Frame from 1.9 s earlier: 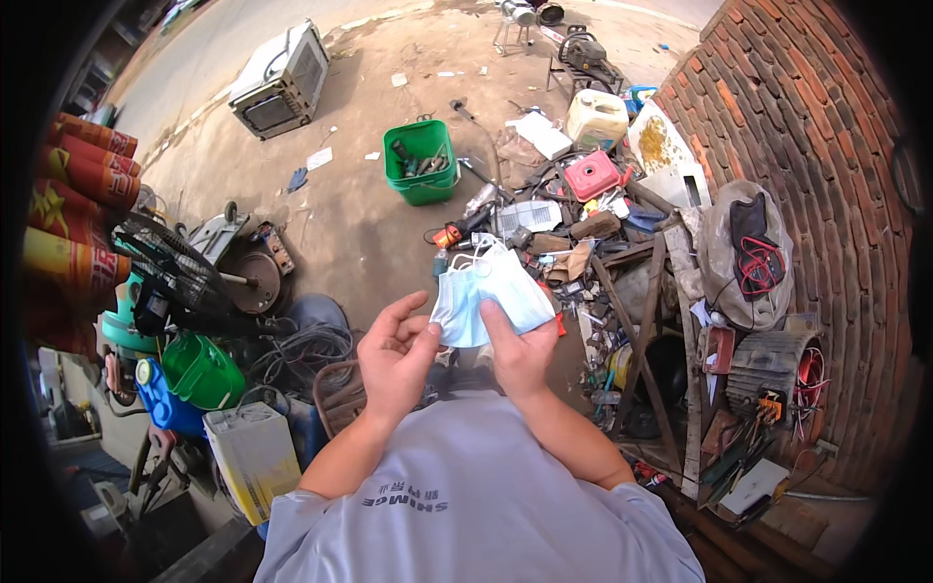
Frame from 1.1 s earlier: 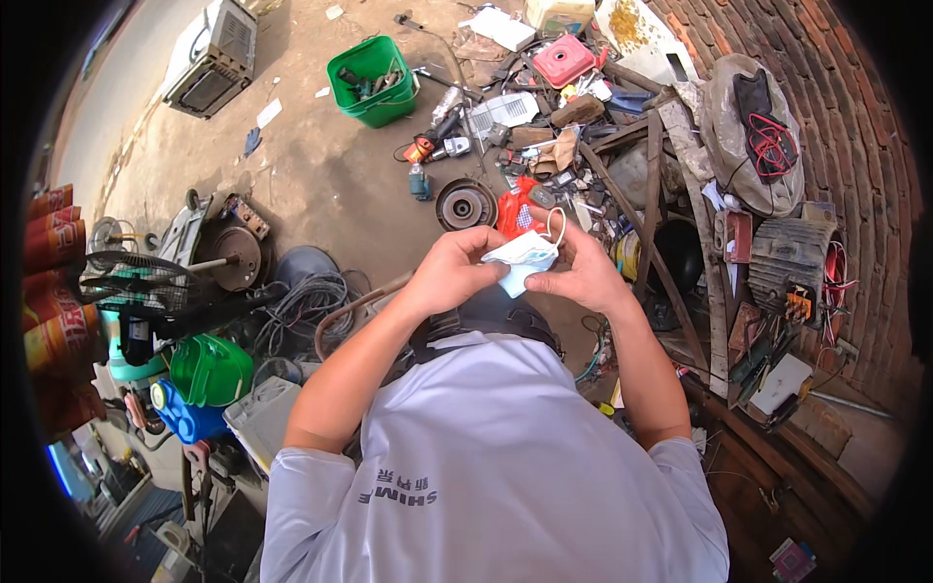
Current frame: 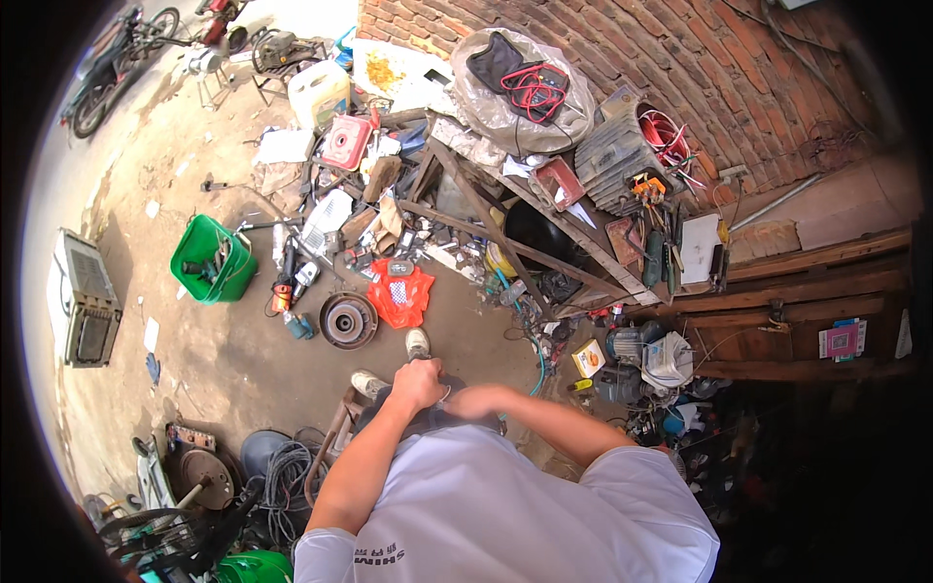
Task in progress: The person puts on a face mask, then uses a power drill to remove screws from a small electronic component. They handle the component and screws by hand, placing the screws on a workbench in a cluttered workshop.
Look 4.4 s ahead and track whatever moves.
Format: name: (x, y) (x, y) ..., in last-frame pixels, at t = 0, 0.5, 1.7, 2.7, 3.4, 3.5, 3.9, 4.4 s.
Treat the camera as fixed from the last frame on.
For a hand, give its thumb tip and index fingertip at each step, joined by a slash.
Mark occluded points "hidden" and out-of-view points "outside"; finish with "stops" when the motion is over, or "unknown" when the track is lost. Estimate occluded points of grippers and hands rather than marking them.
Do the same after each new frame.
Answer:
left hand: (440, 389)/(441, 376) (354, 343)/(347, 336) (348, 436)/(352, 440) (266, 425)/(268, 427) (243, 306)/(245, 308) (240, 302)/(242, 302) (231, 295)/(225, 287) (226, 291)/(222, 287)
right hand: (443, 410)/(452, 412) (543, 125)/(540, 125) (534, 101)/(544, 112) (481, 223)/(484, 237) (214, 261)/(216, 262) (223, 263)/(228, 264) (239, 275)/(239, 267) (238, 263)/(244, 260)

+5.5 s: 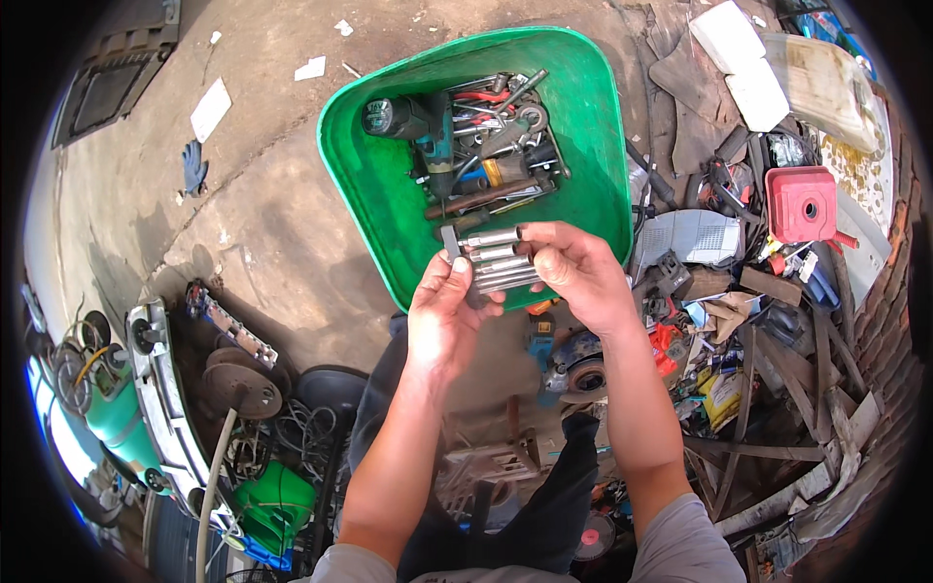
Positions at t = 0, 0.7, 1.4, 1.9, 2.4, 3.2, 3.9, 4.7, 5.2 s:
teal cordless impact driver: (542, 354) (542, 354) (537, 366) outside (673, 572) outside (715, 563) (720, 558) (721, 556)
long steel socket: (494, 238) (567, 370) (526, 338) (583, 477) (712, 560) (739, 581) (757, 540) (762, 532) (762, 530)
socket set on gray holder: (484, 264) (545, 205) hidden hidden hidden hidden hidden hidden hidden
left hand: (459, 260)/(474, 248) (585, 382)/(583, 355) (533, 350)/(512, 373) (581, 490)/(569, 485) (700, 564)/(706, 558) outside (772, 561)/(766, 554) stops
right hand: (521, 255)/(514, 251) (582, 370)/(574, 379) (508, 385)/(540, 360) outside/(647, 565) (657, 580)/(668, 573) outside (724, 561)/(729, 557) (727, 556)/(733, 548) (730, 554)/(733, 547)

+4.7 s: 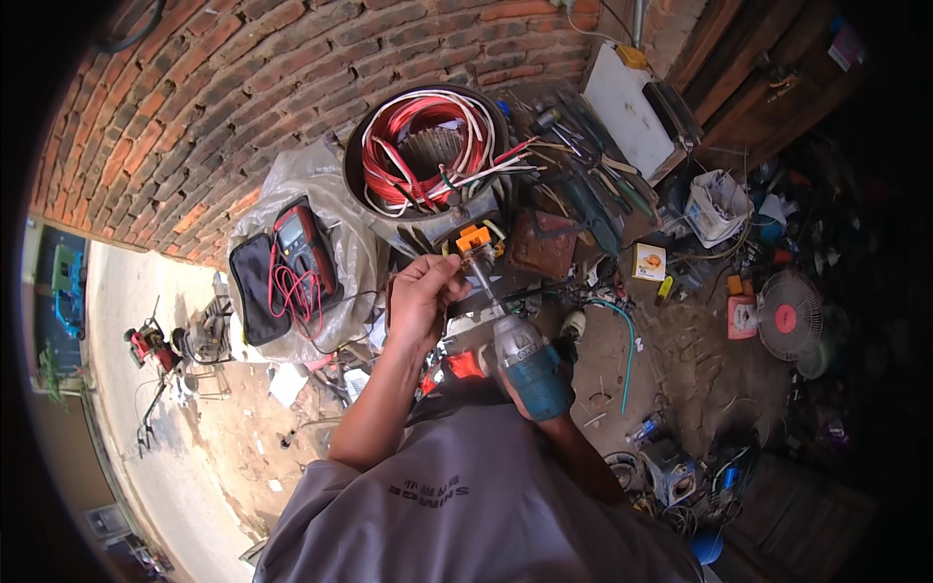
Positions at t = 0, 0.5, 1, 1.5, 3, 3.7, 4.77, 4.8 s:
teal cordless impact driver: (528, 364) (521, 365) (525, 365) (524, 363) (519, 374) (510, 359) stops
left hand: (453, 258)/(452, 270) (452, 259)/(451, 271) (455, 260)/(454, 271) (454, 258)/(451, 274) (506, 227)/(535, 231) (481, 236)/(482, 238) stops
right hand: (514, 357)/(511, 337) (504, 357)/(507, 340) (508, 355)/(510, 336) (518, 353)/(515, 334) (511, 370)/(513, 346) (488, 360)/(500, 340) stops

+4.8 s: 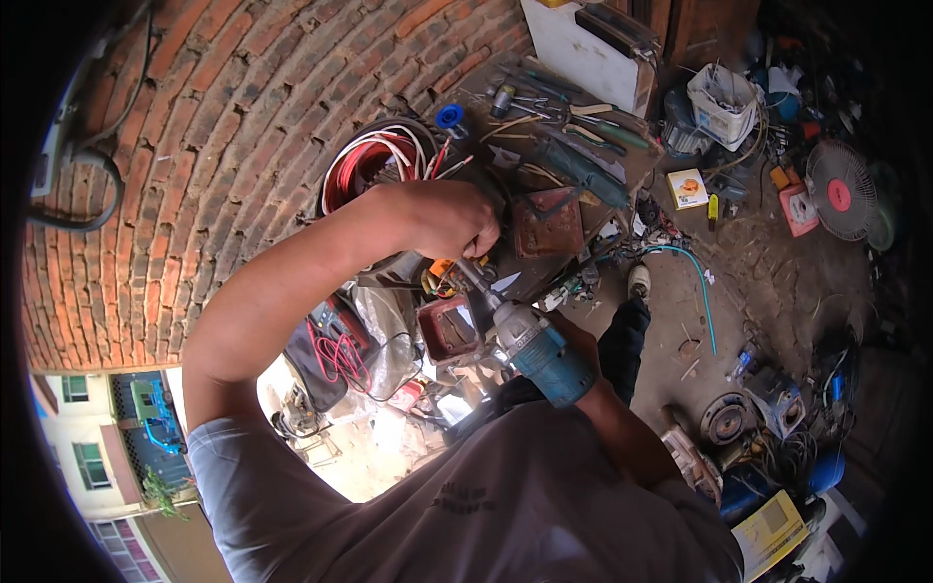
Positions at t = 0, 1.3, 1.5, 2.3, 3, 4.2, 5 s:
teal cordless impact driver: (542, 354) (535, 350) (539, 348) (548, 373) (541, 361) stops
long steel socket: (469, 273) (467, 273) (466, 273) (470, 298) (469, 287) stops
left hand: (460, 247)/(465, 252) (465, 247)/(463, 245) (465, 248)/(463, 247) (425, 321)/(422, 315) (439, 294)/(450, 295) stops

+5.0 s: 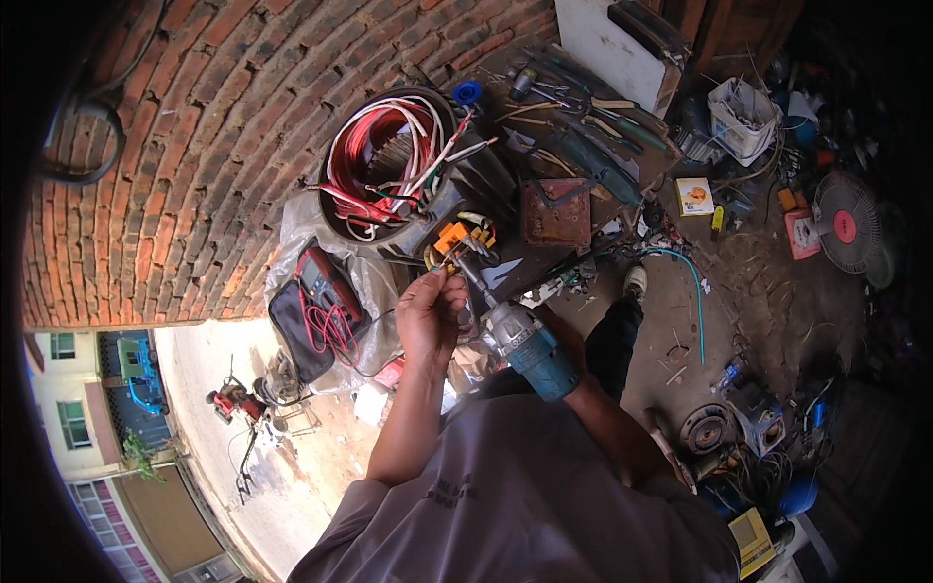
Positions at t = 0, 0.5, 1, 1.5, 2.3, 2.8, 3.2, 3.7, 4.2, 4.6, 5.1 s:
teal cordless impact driver: (529, 351) (530, 351) (546, 352) (560, 349) (543, 350) (534, 358) (529, 363) (532, 350) (529, 348) (527, 348) (543, 349)
long steel socket: (469, 270) (470, 270) (476, 270) (489, 268) (479, 275) stops
left hand: (433, 271)/(444, 272) (435, 270)/(445, 270) (419, 262)/(440, 268) (432, 266)/(446, 272) (446, 272)/(461, 273) (444, 274)/(460, 274) (446, 274)/(462, 275) (445, 273)/(460, 275) stops
right hand: (502, 360)/(514, 320) (510, 352)/(516, 325) (529, 353)/(531, 328) (533, 349)/(537, 321) (525, 349)/(526, 327) (513, 353)/(515, 336) (513, 359)/(515, 339) (508, 345)/(507, 324) (511, 342)/(514, 325) (519, 349)/(520, 325) (530, 348)/(529, 323)

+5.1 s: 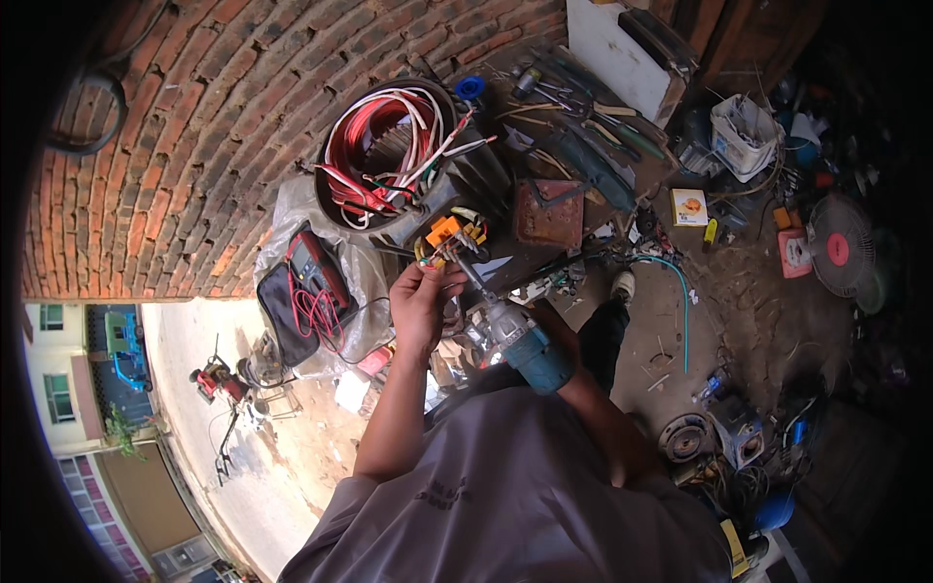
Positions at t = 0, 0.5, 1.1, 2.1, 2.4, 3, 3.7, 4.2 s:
teal cordless impact driver: (526, 347) (519, 348) (499, 354) (504, 348) (499, 347) stops
long steel socket: (468, 271) (462, 273) (451, 267) (455, 269) (452, 268) stops
left hand: (433, 263)/(446, 262) (430, 266)/(437, 256) (423, 266)/(429, 260) stops
right hand: (514, 346)/(514, 321) (509, 330)/(504, 320) (491, 357)/(492, 317) (487, 347)/(489, 324) (484, 341)/(480, 328) (488, 346)/(484, 319) stops

